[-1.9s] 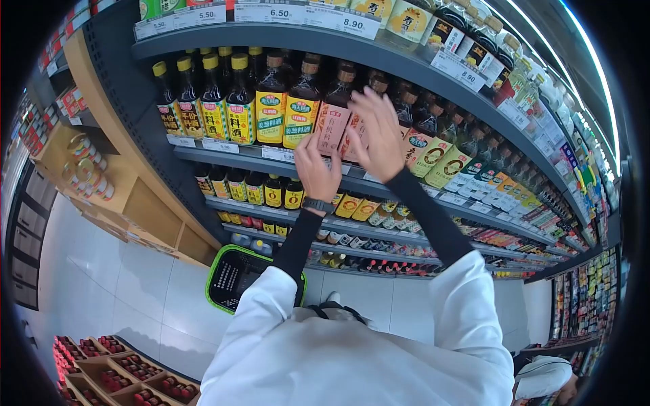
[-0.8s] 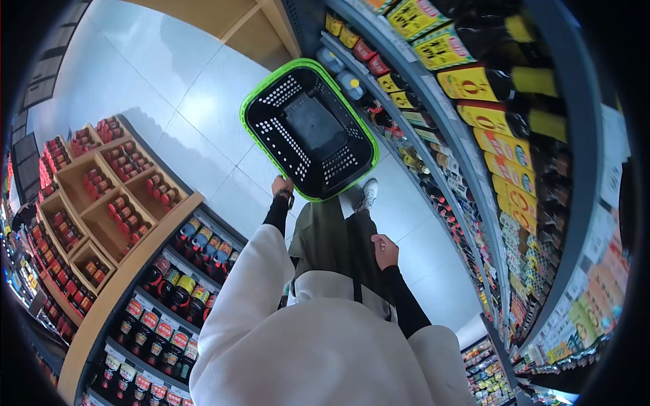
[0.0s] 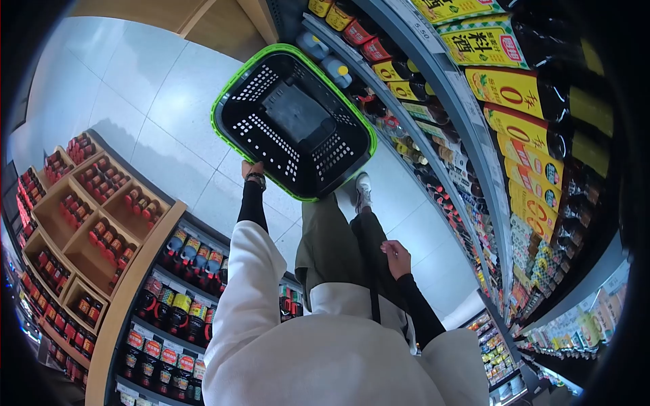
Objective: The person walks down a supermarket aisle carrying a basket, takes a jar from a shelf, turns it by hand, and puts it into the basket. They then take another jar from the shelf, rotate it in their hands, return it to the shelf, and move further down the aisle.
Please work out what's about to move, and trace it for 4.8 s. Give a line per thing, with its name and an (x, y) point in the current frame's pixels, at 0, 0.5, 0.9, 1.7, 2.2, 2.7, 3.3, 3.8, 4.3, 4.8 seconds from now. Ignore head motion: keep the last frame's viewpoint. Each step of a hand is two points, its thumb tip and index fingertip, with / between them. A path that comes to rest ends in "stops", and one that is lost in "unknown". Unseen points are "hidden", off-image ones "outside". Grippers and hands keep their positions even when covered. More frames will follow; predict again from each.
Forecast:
black shopping basket with green rim and handles: (295, 122) (309, 143) (371, 229) (418, 294) (417, 265) (414, 243) (474, 307) (479, 318) (473, 310) (468, 306)
left hand: (261, 161)/(254, 160) (241, 177)/(239, 179) (287, 240)/(286, 238) (425, 291)/(418, 291) (426, 272)/(422, 269) (411, 270)/(399, 261) (461, 300)/(451, 299) (471, 311)/(465, 309) (459, 304)/(455, 303) (449, 307)/(441, 305)
right hand: (388, 245)/(386, 244) (393, 253)/(390, 249) (408, 260)/(405, 259) (434, 287)/(430, 286) (457, 285)/(449, 283) (464, 291)/(451, 289) (462, 296)/(459, 294) (463, 313)/(458, 312) (470, 305)/(463, 305) (467, 307)/(461, 308)

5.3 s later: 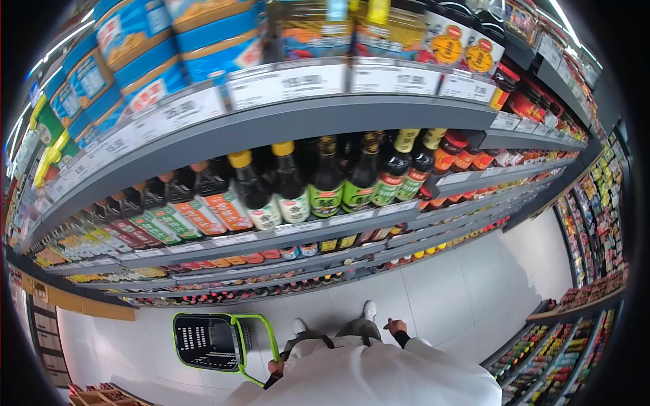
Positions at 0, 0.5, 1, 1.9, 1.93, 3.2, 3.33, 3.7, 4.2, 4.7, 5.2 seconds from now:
black shopping basket with green rim and handles: (208, 342) (259, 349) (270, 350) (343, 336) (347, 334) (439, 300) (445, 295) (462, 288) (497, 277) (501, 265) (504, 260)
left hand: (285, 355)/(280, 363) (330, 340)/(326, 347) (354, 331)/(349, 337) (410, 317)/(406, 323) (413, 317)/(409, 322) (466, 295)/(463, 296) (471, 292)/(469, 293) (482, 287)/(481, 288) (506, 273)/(503, 274) (514, 266)/(511, 265) (517, 260)/(513, 263)
right hand: (388, 318)/(385, 328) (429, 312)/(426, 312) (435, 307)/(433, 311) (474, 282)/(475, 285) (474, 283)/(476, 285) (521, 275)/(520, 276) (522, 277)/(520, 278) (528, 288)/(526, 289) (540, 281)/(538, 282) (542, 254)/(540, 255) (546, 245)/(545, 247)

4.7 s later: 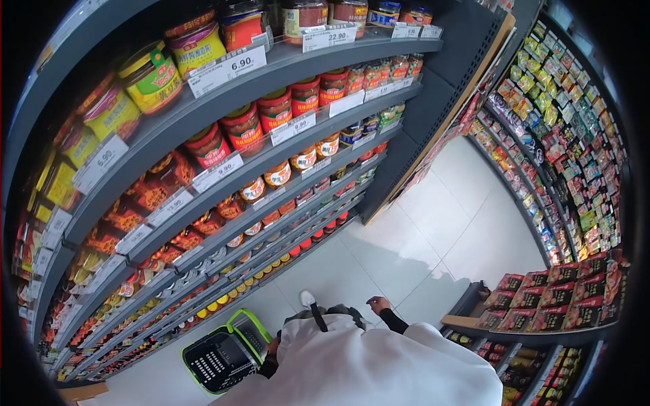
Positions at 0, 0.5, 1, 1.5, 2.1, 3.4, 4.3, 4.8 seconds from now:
black shopping basket with green rim and handles: (221, 358) (231, 350) (270, 322) (307, 295) (297, 300) (279, 311) stops
left hand: (281, 341)/(279, 338) (303, 324)/(298, 328) (313, 302)/(306, 308) (321, 298)/(316, 303) (277, 333)/(272, 340) (292, 350)/(294, 347) (313, 329)/(310, 329) (317, 317)/(313, 314)
right hand: (370, 302)/(367, 303) (391, 274)/(390, 276) (416, 235)/(415, 238) (406, 236)/(406, 240) (420, 241)/(418, 244) (424, 276)/(423, 280) (436, 283)/(436, 284) (420, 277)/(418, 278)

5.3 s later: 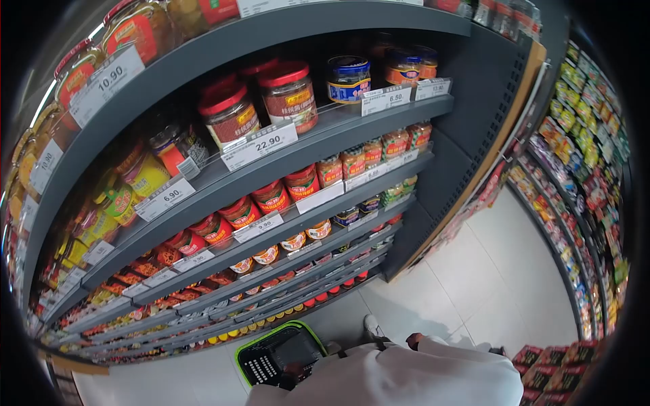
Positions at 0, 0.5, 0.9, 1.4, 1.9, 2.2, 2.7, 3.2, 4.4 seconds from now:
small glass jar with green checkered lid: (353, 161) (353, 161) (353, 161) (353, 161) (353, 161) (351, 159) (352, 160) (392, 220) (388, 259)
left hand: (307, 370)/(304, 364) (346, 327)/(349, 325) (332, 338)/(330, 338) (336, 324)/(339, 322) (364, 305)/(366, 300) (382, 269)/(382, 259) (380, 204)/(350, 178) (404, 229)/(372, 191) (365, 259)/(406, 254)
right hand: (408, 345)/(409, 345) (402, 298)/(401, 300) (390, 266)/(387, 268) (392, 215)/(385, 206) (371, 170)/(368, 142) (355, 168)/(359, 141) (354, 176)/(354, 140) (397, 231)/(403, 203) (389, 226)/(368, 235)

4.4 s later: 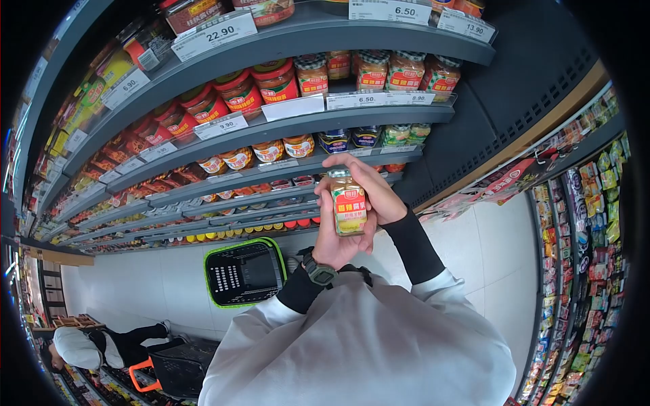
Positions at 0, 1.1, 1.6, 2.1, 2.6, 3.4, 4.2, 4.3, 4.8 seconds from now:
small glass jar with green checkered lid: (348, 203) (352, 222) (353, 223) (351, 222) (349, 216) (353, 212) (362, 219) (362, 223) (358, 223)
left hand: (316, 192)/(367, 206) (321, 210)/(373, 226) (323, 211)/(371, 224) (326, 212)/(367, 223) (352, 226)/(364, 220) (361, 225)/(368, 218) (365, 230)/(373, 225) (361, 224)/(374, 227) (335, 213)/(376, 218)
right hand: (352, 162)/(327, 164) (367, 191)/(329, 181) (366, 188)/(331, 181) (360, 188)/(332, 181) (362, 176)/(336, 175) (360, 188)/(342, 176) (368, 192)/(346, 188) (360, 192)/(350, 196) (348, 194)/(342, 208)

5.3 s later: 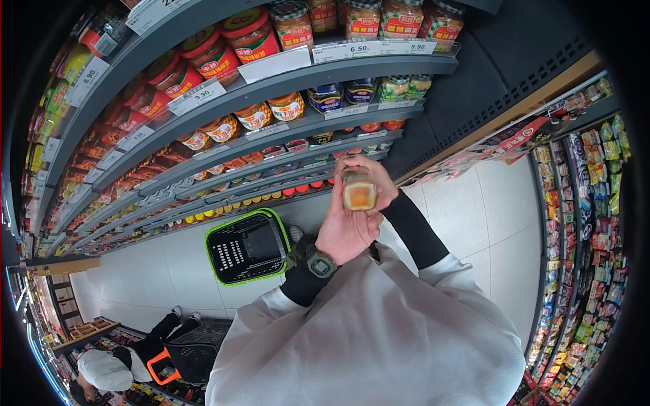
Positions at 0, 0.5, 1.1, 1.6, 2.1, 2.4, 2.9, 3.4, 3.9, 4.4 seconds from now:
small glass jar with green checkered lid: (359, 190) (356, 190) (350, 182) (347, 184) (342, 175) (349, 144) (348, 107) (343, 134) (335, 183) (306, 208)
left hand: (335, 179)/(380, 188) (331, 175)/(372, 183) (324, 174)/(372, 181) (329, 172)/(375, 184) (344, 204)/(362, 190) (346, 184)/(368, 156) (314, 90)/(353, 104) (314, 127)/(355, 142) (315, 181)/(350, 186) (294, 203)/(320, 213)
right hand: (350, 157)/(344, 173) (345, 158)/(337, 174) (335, 148)/(331, 165) (337, 147)/(336, 164) (327, 175)/(337, 153) (339, 186)/(344, 123) (336, 130)/(347, 75) (329, 156)/(335, 106) (328, 200)/(325, 164) (302, 221)/(295, 195)

